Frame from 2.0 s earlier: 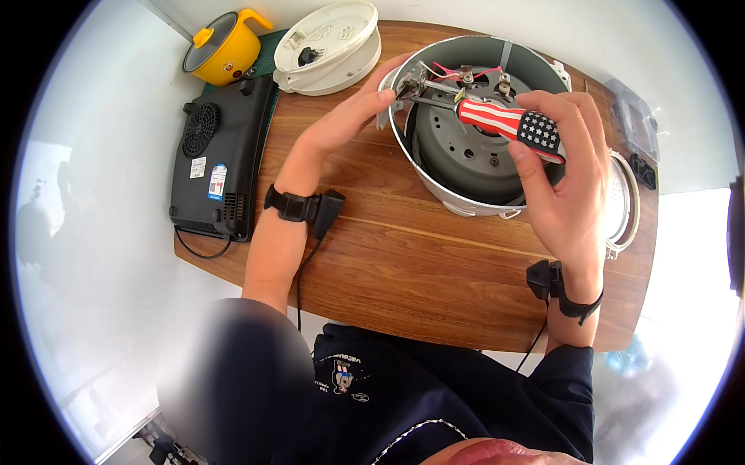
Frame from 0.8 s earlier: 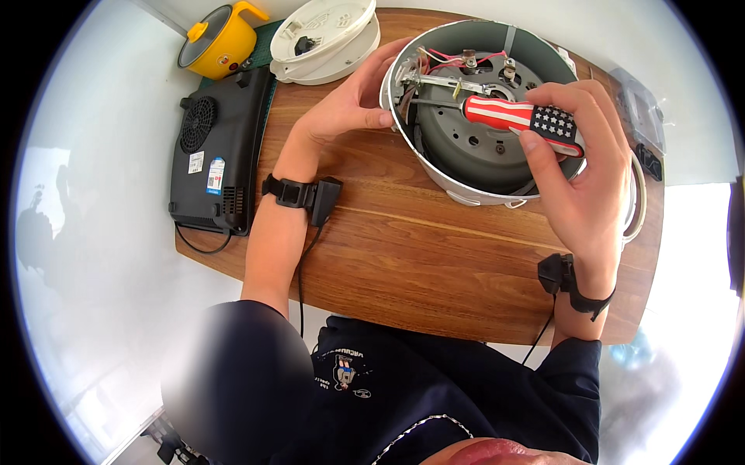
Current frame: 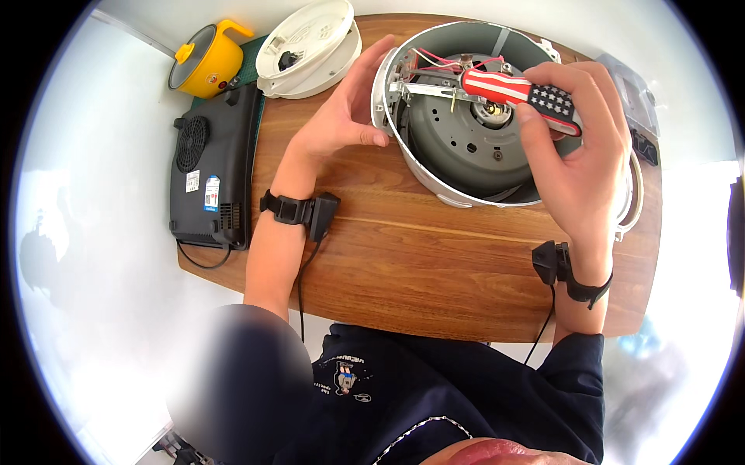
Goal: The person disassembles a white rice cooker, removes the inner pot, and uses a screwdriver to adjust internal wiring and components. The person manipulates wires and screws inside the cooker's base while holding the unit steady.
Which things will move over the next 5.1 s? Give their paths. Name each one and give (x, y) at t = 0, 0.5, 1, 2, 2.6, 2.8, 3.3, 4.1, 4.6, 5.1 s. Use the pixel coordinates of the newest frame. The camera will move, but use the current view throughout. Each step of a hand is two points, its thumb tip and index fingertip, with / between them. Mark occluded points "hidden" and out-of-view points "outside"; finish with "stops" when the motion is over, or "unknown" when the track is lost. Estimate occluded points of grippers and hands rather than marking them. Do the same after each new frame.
screwdriver with stars-and-stripes handle: (503, 90) (511, 84) (502, 90) (481, 84) (484, 79) (483, 78) (485, 77) (487, 78) (483, 77) (479, 77)
left hand: (397, 151)/(391, 38) (382, 73)/(400, 44) (371, 73)/(387, 55) (372, 67)/(379, 56) (383, 67)/(376, 56) (385, 68)/(374, 55) (379, 63)/(377, 55) (366, 50)/(402, 37) (373, 54)/(404, 40) (374, 56)/(409, 40)
right hand: (530, 106)/(532, 79) (536, 96)/(539, 70) (523, 106)/(523, 78) (497, 95)/(506, 67) (505, 84)/(518, 65) (505, 81)/(518, 61) (505, 78)/(517, 59) (502, 77)/(520, 59) (503, 71)/(519, 60) (504, 91)/(504, 63)

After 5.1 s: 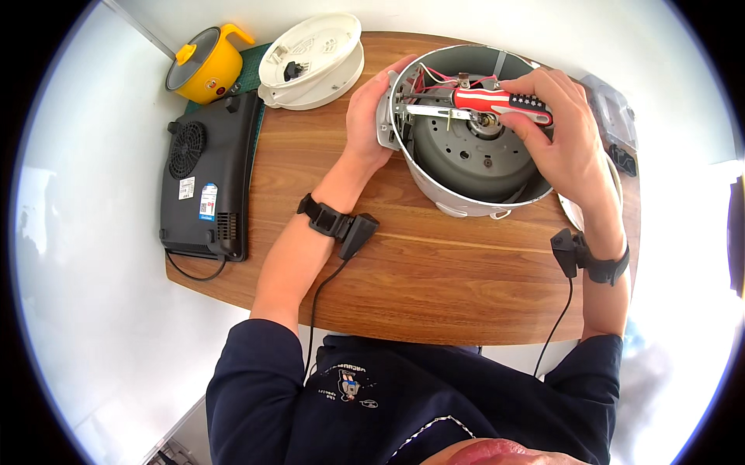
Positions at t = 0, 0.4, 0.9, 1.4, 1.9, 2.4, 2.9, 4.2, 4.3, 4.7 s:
screwdriver with stars-and-stripes handle: (487, 101) (491, 99) (495, 100) (501, 103) (500, 103) (511, 85) (494, 86) (504, 76) (509, 78) (521, 105)
white rice cooker body: (474, 130) (478, 128) (482, 128) (476, 127) (471, 126) (473, 126) (470, 126) (462, 122) (462, 122) (456, 122)
white cooker control panel: (385, 114) (387, 115) (390, 113) (386, 115) (378, 114) (379, 112) (377, 110) (382, 63) stops
left hand: (384, 73)/(415, 60) (387, 71)/(418, 60) (388, 69)/(420, 59) (395, 71)/(414, 53) (387, 69)/(401, 48) (388, 67)/(401, 42) (381, 64)/(402, 50) (372, 70)/(402, 58) stops
right hand: (507, 114)/(509, 90) (504, 108)/(501, 68) (501, 118)/(513, 77) (509, 118)/(517, 81) (509, 123)/(514, 82) (521, 99)/(527, 74) (506, 99)/(510, 75) (512, 87)/(517, 66) (515, 91)/(523, 69) (529, 117)/(538, 95)

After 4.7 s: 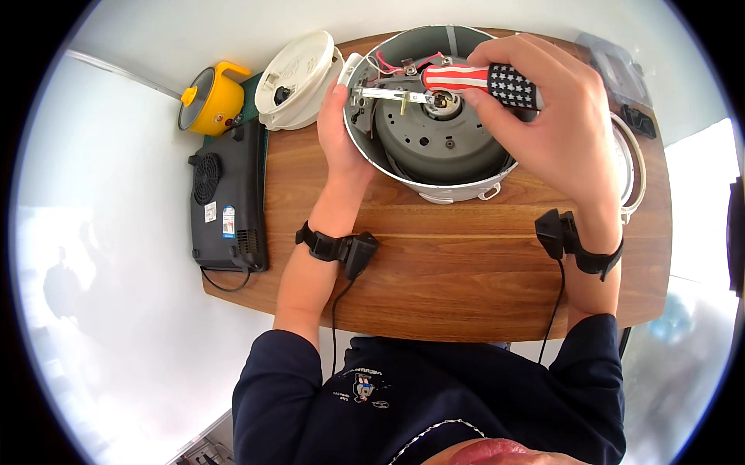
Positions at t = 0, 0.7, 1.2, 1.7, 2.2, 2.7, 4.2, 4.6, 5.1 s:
screwdriver with stars-and-stripes handle: (466, 79) (430, 83) (431, 81) (434, 81) (436, 82) (434, 77) (438, 81) (433, 83) (433, 85)
right hand: (480, 90)/(480, 62) (443, 91)/(446, 72) (446, 88)/(443, 67) (445, 93)/(445, 53) (454, 94)/(453, 59) (448, 84)/(451, 50) (461, 96)/(457, 50) (454, 96)/(443, 57) (453, 96)/(439, 55)

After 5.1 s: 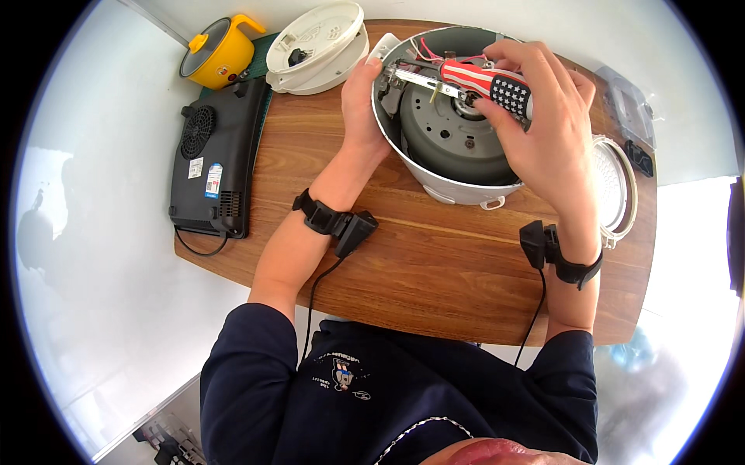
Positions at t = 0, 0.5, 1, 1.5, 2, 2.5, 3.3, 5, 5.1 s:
right hand: (488, 93)/(488, 51) (487, 92)/(487, 45) (489, 87)/(484, 38) (499, 89)/(487, 33) (490, 89)/(489, 32) (491, 83)/(496, 31) (492, 98)/(471, 36) (480, 91)/(491, 28) (480, 91)/(495, 29)

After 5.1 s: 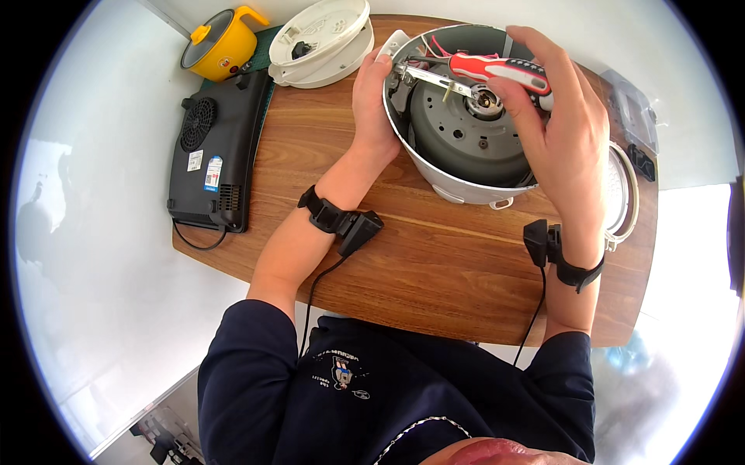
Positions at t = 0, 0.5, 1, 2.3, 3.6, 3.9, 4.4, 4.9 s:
screwdriver with stars-and-stripes handle: (483, 69) (484, 67) (493, 71) (502, 71) (512, 75) (526, 75) (568, 73) (604, 60)
white cooker control panel: (395, 43) (394, 43) (390, 47) (390, 48) (376, 62) hidden hidden hidden
left hand: (384, 57)/(406, 47) (384, 57)/(409, 48) (381, 58)/(399, 45) (378, 54)/(399, 42) (368, 53)/(381, 34) (369, 56)/(386, 40) (376, 30)/(373, 9) (367, 44)/(369, 39)
right hand: (491, 90)/(508, 28) (502, 79)/(502, 24) (519, 79)/(515, 35) (530, 73)/(530, 34) (544, 75)/(544, 35) (559, 74)/(564, 35) (617, 83)/(623, 43) (654, 82)/(666, 60)

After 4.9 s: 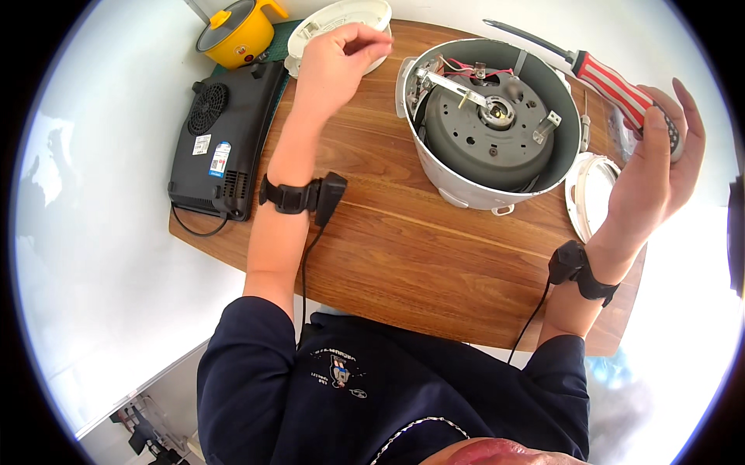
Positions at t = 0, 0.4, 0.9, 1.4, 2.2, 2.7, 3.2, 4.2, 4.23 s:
screwdriver with stars-and-stripes handle: (608, 81) (587, 83) (568, 57) (532, 31) (522, 31) (519, 30) (499, 38) (479, 43) (480, 44)
left hand: (386, 47)/(388, 42) (386, 103)/(388, 97) (405, 52)/(434, 64) (460, 81)/(468, 43) (453, 79)/(442, 44) (452, 80)/(447, 48) (453, 77)/(455, 48) (453, 81)/(448, 53) (451, 81)/(447, 52)
right hand: (652, 104)/(665, 84) (620, 89)/(650, 72) (593, 53)/(636, 27) (552, 15)/outside (544, 4)/outside outside outside outside outside

